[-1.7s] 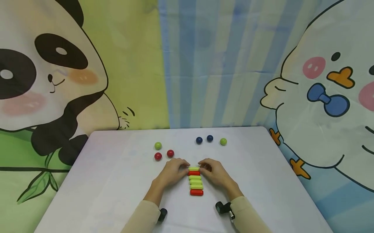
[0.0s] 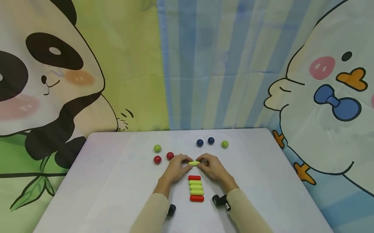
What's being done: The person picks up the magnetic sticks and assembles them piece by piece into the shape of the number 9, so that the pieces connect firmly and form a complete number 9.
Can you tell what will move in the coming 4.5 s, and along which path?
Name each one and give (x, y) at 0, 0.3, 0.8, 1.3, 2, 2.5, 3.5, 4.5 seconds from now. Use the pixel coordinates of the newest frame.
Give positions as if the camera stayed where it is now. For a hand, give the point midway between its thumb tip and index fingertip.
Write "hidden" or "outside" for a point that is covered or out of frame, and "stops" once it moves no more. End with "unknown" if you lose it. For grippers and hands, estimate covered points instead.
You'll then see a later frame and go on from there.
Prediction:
dark blue magnetic ball: (211, 141) (211, 141) (211, 141) (211, 141) (210, 150) (208, 158) (204, 161) (204, 161)
left hand: (191, 164) (191, 164) (191, 164) (191, 164) (191, 163) (191, 163) (191, 163) (181, 155)
right hand: (196, 164) (201, 156) (206, 143) (207, 143) (207, 151) (205, 159) (201, 163) (202, 162)

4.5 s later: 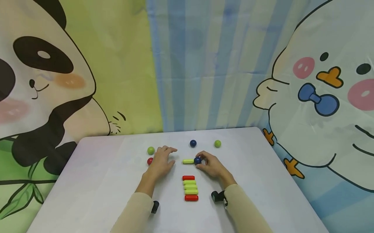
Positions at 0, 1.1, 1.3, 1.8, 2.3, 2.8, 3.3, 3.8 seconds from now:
red magnetic ball: hidden (164, 158) (165, 158) (172, 158) (178, 160) stops
left hand: (175, 156) (164, 159) (166, 159) (172, 160) (178, 161) stops

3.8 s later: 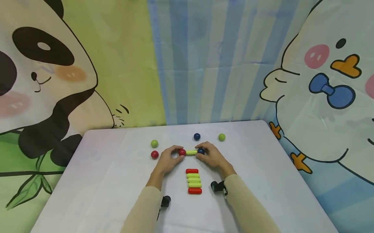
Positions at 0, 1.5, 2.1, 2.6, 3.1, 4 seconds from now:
left hand: (182, 152) (187, 161) (194, 170) (194, 169) (192, 169) (189, 166)

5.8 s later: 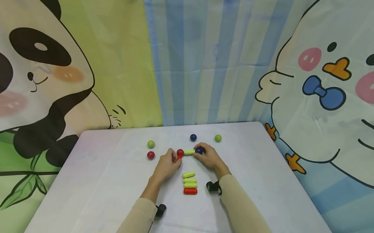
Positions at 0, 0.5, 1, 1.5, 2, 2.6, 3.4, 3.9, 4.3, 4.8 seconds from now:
red magnetic ball: (151, 155) (151, 155) (151, 155) (151, 155) (151, 155) (150, 155) (150, 156) (152, 157) (156, 160) (165, 165)
left hand: (177, 160) (177, 159) (176, 158) (166, 152) (157, 152) (150, 156) (149, 157) (150, 157) (155, 159) (163, 166)
right hand: (192, 152) (193, 152) (193, 152) (192, 152) (192, 152) (192, 152) (188, 147) (184, 154) (182, 159) (179, 162)

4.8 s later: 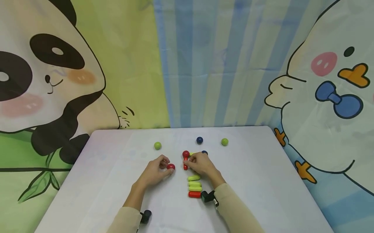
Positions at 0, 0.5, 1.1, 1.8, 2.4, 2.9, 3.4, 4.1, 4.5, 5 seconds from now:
red magnetic ball: (171, 167) (177, 170) (183, 171) stops
left hand: (169, 168) (175, 171) (180, 171) (180, 171) stops
right hand: (185, 165) (185, 164) (185, 163) (183, 162) (187, 164) (191, 170) (193, 177) (197, 177) stops

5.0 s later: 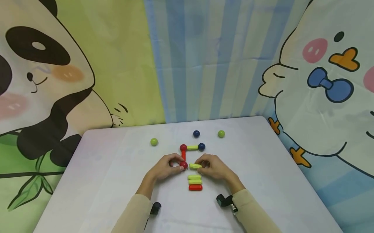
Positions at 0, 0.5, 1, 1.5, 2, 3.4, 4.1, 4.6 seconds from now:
yellow-green magnetic stick: (195, 177) (195, 177) (195, 177) (195, 177) (195, 177) (195, 177) (195, 177) (202, 176)
left hand: (182, 165) (182, 165) (182, 165) (182, 164) (190, 167) stops
right hand: (195, 168) (194, 168) (195, 166) (197, 165) (198, 164) (197, 175) (196, 177) (202, 177)

